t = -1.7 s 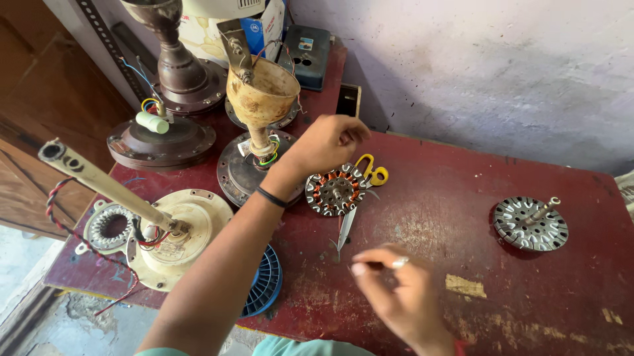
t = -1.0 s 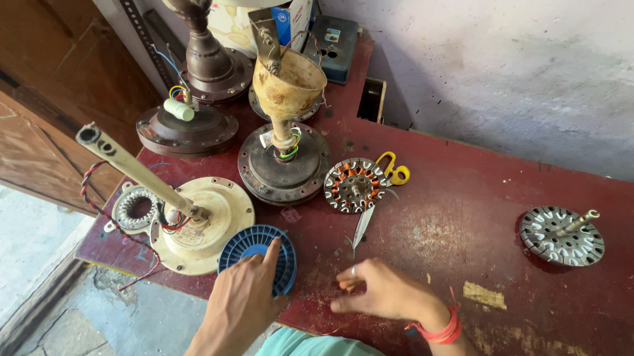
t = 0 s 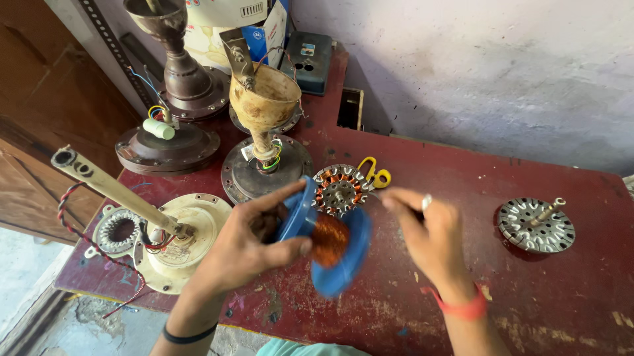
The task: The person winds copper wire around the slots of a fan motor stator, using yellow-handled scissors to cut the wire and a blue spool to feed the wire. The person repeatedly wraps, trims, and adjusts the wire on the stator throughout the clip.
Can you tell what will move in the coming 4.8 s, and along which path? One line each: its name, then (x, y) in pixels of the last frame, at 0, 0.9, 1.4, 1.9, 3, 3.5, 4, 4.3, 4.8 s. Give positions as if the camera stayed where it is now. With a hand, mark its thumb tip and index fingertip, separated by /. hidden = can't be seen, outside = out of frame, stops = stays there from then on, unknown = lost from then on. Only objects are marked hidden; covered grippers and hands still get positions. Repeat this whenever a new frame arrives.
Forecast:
blue spool of copper wire: (323, 235) (282, 249) (251, 257) (281, 278) (283, 290) stops
thin copper wire strand: (371, 194) (315, 243) (347, 199) (349, 204) (324, 184) (333, 248) (340, 219) (339, 245) (345, 225)
left hand: (309, 246)/(304, 182) (292, 261)/(280, 199) (277, 297)/(278, 230) (308, 314)/(285, 252) (323, 156)/(332, 156) (347, 190)/(336, 202) (343, 248)/(342, 251) (347, 187)/(351, 197) (347, 262)/(349, 265)
right hand: (383, 204)/(380, 197) (332, 245)/(325, 243) (345, 222)/(342, 217) (356, 205)/(355, 200) (327, 191)/(327, 195) (337, 265)/(334, 262) (344, 183)/(342, 182) (345, 267)/(342, 266) (347, 190)/(343, 190)

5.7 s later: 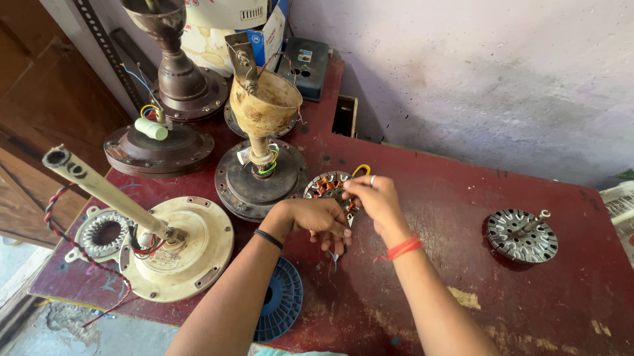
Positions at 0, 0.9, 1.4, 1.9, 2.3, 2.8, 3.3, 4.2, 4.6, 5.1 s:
stator with copper windings: (331, 193) (335, 195) (332, 195) (332, 195) (332, 195) (335, 193) (338, 204) (339, 196) stops
thin copper wire strand: (342, 218) (337, 240) (339, 236) (341, 259) (339, 249) (339, 269) (333, 253) (312, 240) (309, 240) (338, 256)
left hand: (348, 235)/(345, 244) (343, 198)/(343, 206) (340, 266)/(339, 267) (332, 238)/(336, 240) (330, 225)/(343, 231) (335, 214)/(349, 219) (355, 180)/(350, 191) (291, 152)/(285, 166) (334, 201)/(322, 214) (360, 193)/(349, 193)
right hand: (347, 184)/(344, 187) (340, 254)/(338, 254) (342, 195)/(339, 196) (349, 275)/(343, 270) (342, 271)/(336, 272) (340, 289)/(337, 293) (330, 273)/(328, 271) (326, 289)/(324, 293) (328, 317)/(327, 309) (340, 275)/(335, 268)

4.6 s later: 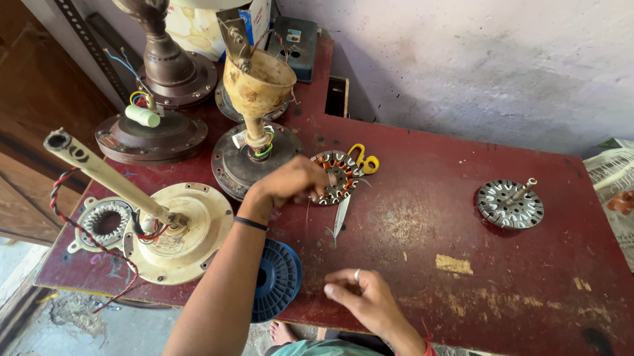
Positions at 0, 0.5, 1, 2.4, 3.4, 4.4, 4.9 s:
blue spool of copper wire: (272, 281) (272, 281) (257, 260) (324, 174) (309, 221) (272, 131) (296, 125)
thin copper wire strand: (307, 218) (337, 231) (325, 256) hidden hidden hidden (276, 220)
left hand: (330, 179)/(319, 192) (355, 168)/(345, 170) (283, 302)/(262, 249) (289, 154)/(287, 146) (267, 161)/(316, 161) (203, 104)/(234, 102) (269, 119)/(245, 101)
right hand: (329, 290)/(328, 283) (339, 250)/(334, 244) (334, 274)/(326, 265) (309, 209)/(323, 177) (332, 202)/(310, 185) (317, 204)/(307, 164) (304, 184)/(269, 202)

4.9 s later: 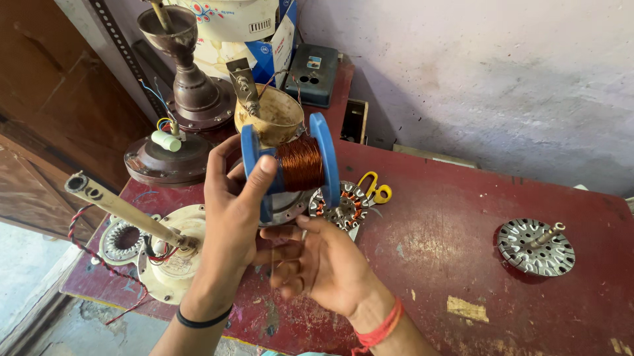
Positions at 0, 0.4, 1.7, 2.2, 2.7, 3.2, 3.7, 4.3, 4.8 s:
blue spool of copper wire: (292, 166) (288, 177) (257, 249) (259, 282) (263, 287) (271, 292) stops
thin copper wire strand: (272, 257) (299, 241) (302, 238) (328, 211) (321, 192) (306, 191) (308, 215) (309, 232) (318, 215)
left hand: (266, 160)/(248, 138) (295, 191)/(248, 141) (275, 262)/(253, 205) (287, 319)/(272, 246) (295, 338)/(275, 254) (296, 201)/(294, 197) (299, 199)/(296, 205) (306, 188)/(315, 187) (315, 220)/(319, 221)
right hand: (302, 222)/(267, 237) (304, 260)/(287, 268) (308, 246)/(302, 246) (329, 213)/(331, 211) (324, 192)/(324, 195) (316, 179)/(316, 182) (312, 237)/(310, 230) (311, 270)/(311, 262) (335, 194)/(343, 164)

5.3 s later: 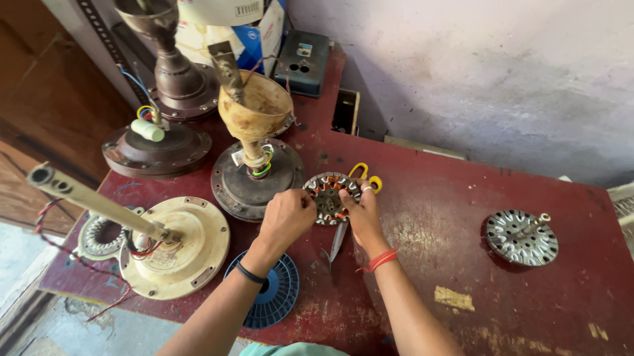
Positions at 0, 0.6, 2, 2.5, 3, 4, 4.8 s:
thin copper wire strand: (312, 202) (311, 208) (346, 216) (337, 236) (343, 230) (341, 253) (350, 202)
left hand: (310, 201)/(309, 203) (306, 209)/(307, 211) (339, 211)/(344, 210) (333, 201)/(341, 207) (339, 264)/(344, 266) (332, 234)/(342, 232) (350, 221)/(358, 233)
right hand: (341, 189)/(346, 181) (334, 231)/(362, 187) (350, 224)/(346, 224) (339, 257)/(335, 255) (345, 192)/(341, 189) (345, 272)/(340, 269) (354, 174)/(351, 178)

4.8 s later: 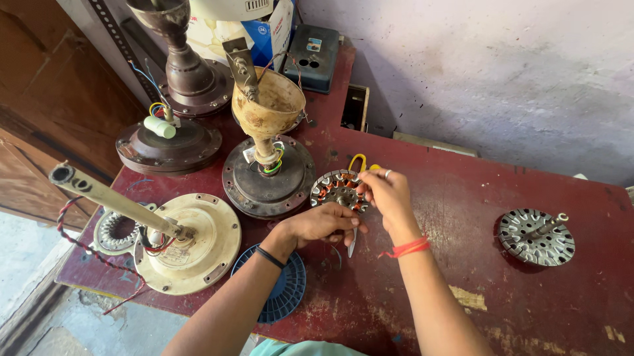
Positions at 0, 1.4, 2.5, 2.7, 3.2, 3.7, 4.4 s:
thin copper wire strand: (359, 203) (346, 201) (350, 228) (350, 231) (354, 229) (339, 262) (349, 242)
left hand: (358, 222)/(367, 234) (333, 202)/(350, 203) (350, 261)/(353, 263) (343, 221)/(347, 227) (339, 264)/(351, 263) (344, 204)/(351, 205) (342, 218)/(349, 224)
right hand: (363, 174)/(360, 179) (350, 200)/(348, 202) (351, 194)/(346, 193) (359, 243)/(354, 241) (363, 209)/(358, 219) (334, 297)/(334, 295) (350, 263)/(346, 262)

